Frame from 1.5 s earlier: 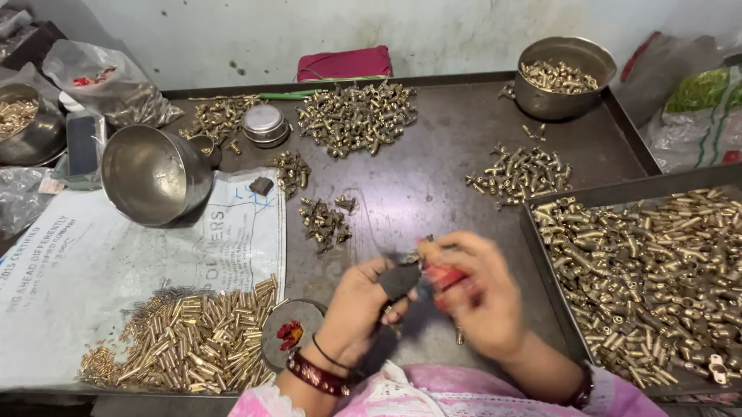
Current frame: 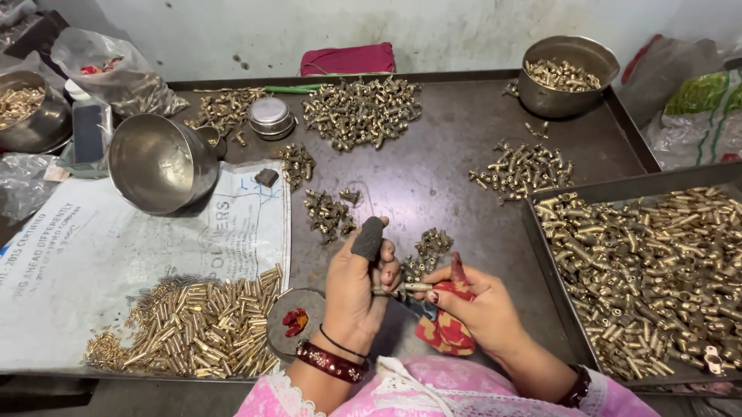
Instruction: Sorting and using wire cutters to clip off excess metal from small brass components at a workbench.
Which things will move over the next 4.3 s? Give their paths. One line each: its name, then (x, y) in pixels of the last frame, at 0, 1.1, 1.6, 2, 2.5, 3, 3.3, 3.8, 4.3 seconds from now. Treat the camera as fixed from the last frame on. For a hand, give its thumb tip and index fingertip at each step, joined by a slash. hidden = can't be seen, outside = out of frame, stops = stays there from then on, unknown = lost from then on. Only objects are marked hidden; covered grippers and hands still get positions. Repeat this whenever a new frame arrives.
wire cutters wrapped in red cloth: (446, 317) (448, 293) (497, 328) (489, 336) (499, 343) (498, 365) (466, 344) (364, 323) (336, 299)
small brass component: hidden hidden hidden hidden (351, 241) (336, 286) (346, 268) (313, 312) (307, 268)
left hand: (370, 228)/(385, 225) (391, 268)/(398, 256) (337, 199)/(339, 187) (417, 248)/(412, 245) (341, 255)/(349, 231) (315, 293)/(315, 264) (333, 278)/(342, 256) (298, 274)/(339, 262) (302, 213)/(324, 202)
right hand: (433, 295)/(428, 282) (438, 280)/(433, 257) (531, 305)/(489, 304) (506, 347)/(486, 325) (509, 336)/(493, 329) (503, 357)/(487, 343) (461, 337)/(450, 310) (354, 334)/(359, 302) (323, 300)/(335, 290)

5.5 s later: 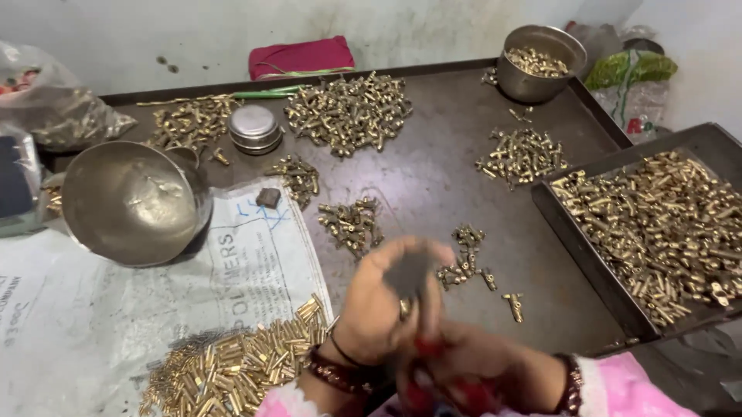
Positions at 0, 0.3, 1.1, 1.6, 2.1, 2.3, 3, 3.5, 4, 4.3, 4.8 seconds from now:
wire cutters wrapped in red cloth: (435, 373) (440, 289) (462, 302) (466, 291) (480, 260) (474, 294) (498, 296) (472, 308) (443, 282) (395, 231) (464, 270)
small brass component: (405, 308) (409, 262) hidden hidden hidden hidden hidden hidden hidden hidden hidden
small brass component: hidden hidden hidden hidden (428, 262) (423, 332) (454, 275) (424, 295) (418, 291) hidden hidden
left hand: (428, 296)/(446, 258) (418, 277)/(423, 249) (377, 263)/(375, 255) (379, 264)/(373, 248) (412, 274)/(420, 259) (434, 296)/(436, 290) (432, 277)/(440, 263) (395, 268)/(402, 253) (403, 268)/(424, 252) (356, 286)/(365, 266) (362, 259)/(371, 257)
right hand: (412, 366)/(406, 373) (442, 295)/(448, 285) (455, 296)/(441, 295) (459, 289)/(447, 283) (486, 256)/(477, 232) (481, 290)/(468, 264) (495, 275)/(481, 267) (456, 291)/(444, 280) (431, 297)/(429, 272) (392, 244)/(397, 231) (457, 246)/(459, 262)

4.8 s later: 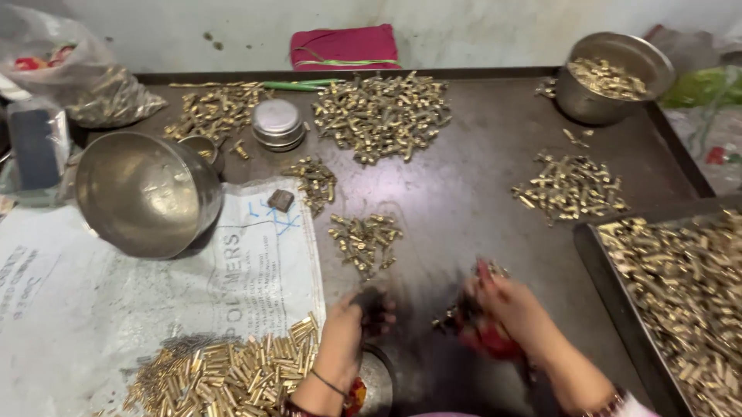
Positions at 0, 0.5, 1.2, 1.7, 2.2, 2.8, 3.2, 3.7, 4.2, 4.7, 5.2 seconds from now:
wire cutters wrapped in red cloth: (483, 322) outside outside (538, 409) (480, 394) (423, 378) (440, 350) (431, 402) (438, 400) (442, 406) (512, 370)
left hand: (371, 295)/(381, 293) (457, 331)/(444, 309) (429, 318)/(418, 302) (403, 346)/(403, 322) (405, 359)/(411, 337) (424, 270)/(446, 274) (425, 278)/(442, 253) (426, 283)/(440, 269) (432, 304)/(455, 259) (446, 282)/(467, 285) (409, 323)/(430, 305)
right hand: (479, 294)/(479, 311) outside/(533, 410) outside/(518, 401) (539, 403)/(523, 382) (475, 394)/(453, 372) (421, 369)/(426, 340) (440, 342)/(452, 334) (422, 376)/(430, 372) (432, 370)/(434, 368) (430, 390)/(432, 386) (490, 378)/(473, 376)

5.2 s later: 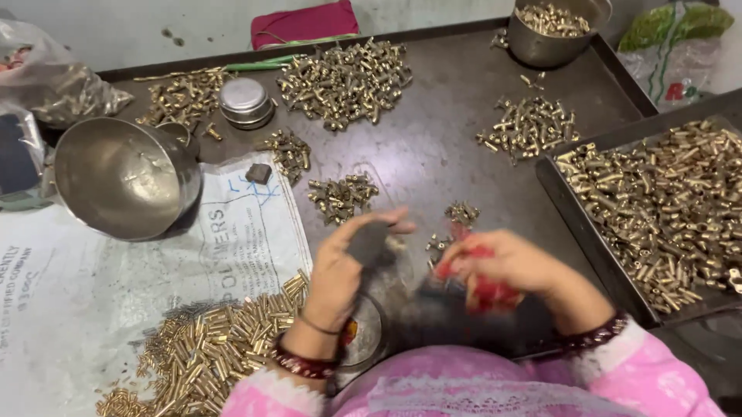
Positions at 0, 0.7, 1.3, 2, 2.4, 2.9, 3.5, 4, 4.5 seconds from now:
wire cutters wrapped in red cloth: (478, 276) (527, 297) (498, 310) (454, 283) (472, 276) (464, 281) (441, 285) (460, 282) (450, 261)
small brass component: hidden (430, 258) (409, 261) (409, 275) (409, 286) (404, 300) (408, 302) (433, 269) (422, 257)
left hand: (380, 240)/(395, 221) (439, 277)/(428, 257) (423, 277)/(424, 273) (429, 293)/(438, 283) (429, 281)/(434, 277) (417, 263)/(427, 252) (404, 261)/(423, 273) (414, 267)/(426, 252) (399, 260)/(413, 249)
right hand: (458, 285)/(445, 288) (524, 283)/(510, 280) (494, 309)/(484, 306) (459, 300)/(459, 262) (458, 277)/(449, 262) (454, 271)/(442, 248) (439, 296)/(449, 289) (444, 283)/(445, 267) (429, 267)/(433, 248)

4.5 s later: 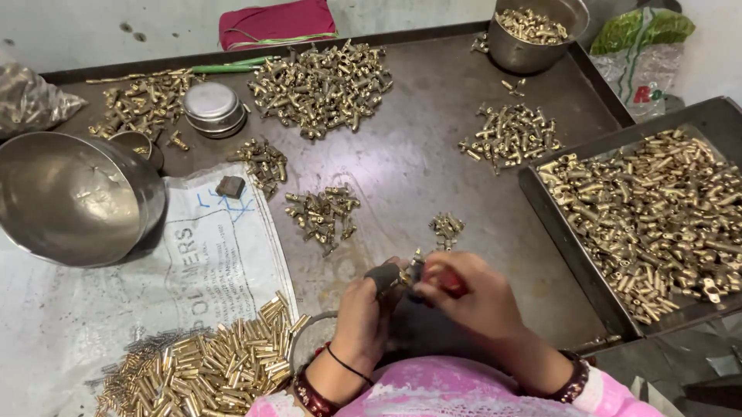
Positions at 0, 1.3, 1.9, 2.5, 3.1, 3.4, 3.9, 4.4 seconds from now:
wire cutters wrapped in red cloth: (441, 281) (508, 352) (496, 354) (448, 357) (436, 328) (466, 391) (440, 387) (441, 372)
small brass component: hidden hidden (380, 304) (404, 324) (413, 315) (430, 340) hidden hidden
left hand: (386, 277)/(400, 263) (406, 258)/(407, 247) (357, 316)/(361, 296) (433, 332)/(437, 307) (411, 252)/(431, 225) (462, 257)/(501, 241) (449, 273)/(484, 243) (440, 278)/(471, 267)
right hand: (419, 289)/(422, 268) (511, 362)/(504, 332) (498, 371)/(482, 344) (447, 370)/(433, 342) (417, 345)/(416, 338) (427, 362)/(418, 376) (427, 386)/(413, 398) (427, 384)/(413, 373)

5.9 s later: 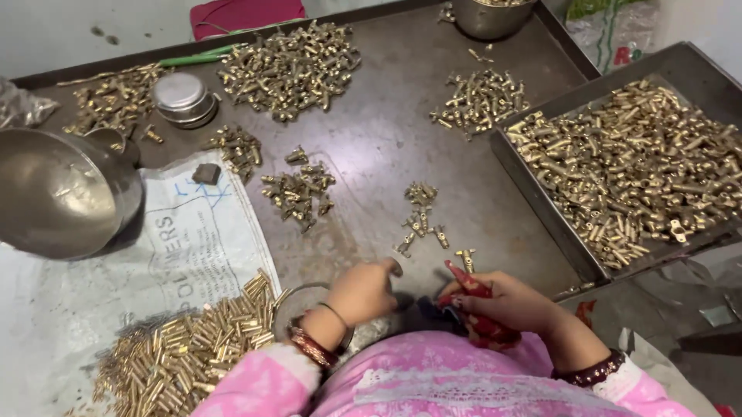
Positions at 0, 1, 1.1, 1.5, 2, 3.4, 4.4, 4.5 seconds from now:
wire cutters wrapped in red cloth: (468, 306) (418, 267) (417, 277) (478, 266) (435, 277) (413, 279) (401, 252) (395, 251)
small brass component: hidden (409, 300) (410, 300) (373, 289) (371, 283) (374, 270) (369, 246) (364, 244)
left hand: (395, 298)/(396, 272) (402, 275)/(415, 274) (399, 295)/(413, 277) (403, 279)/(403, 274) (398, 273)/(399, 272) (349, 247)/(367, 235) (358, 270)/(366, 246) (356, 265)/(363, 241)
right hand: (459, 304)/(444, 307) (426, 277)/(426, 251) (424, 294)/(421, 267) (471, 245)/(457, 235) (424, 261)/(424, 260) (392, 281)/(391, 265) (393, 261)/(394, 245) (391, 258)/(388, 239)

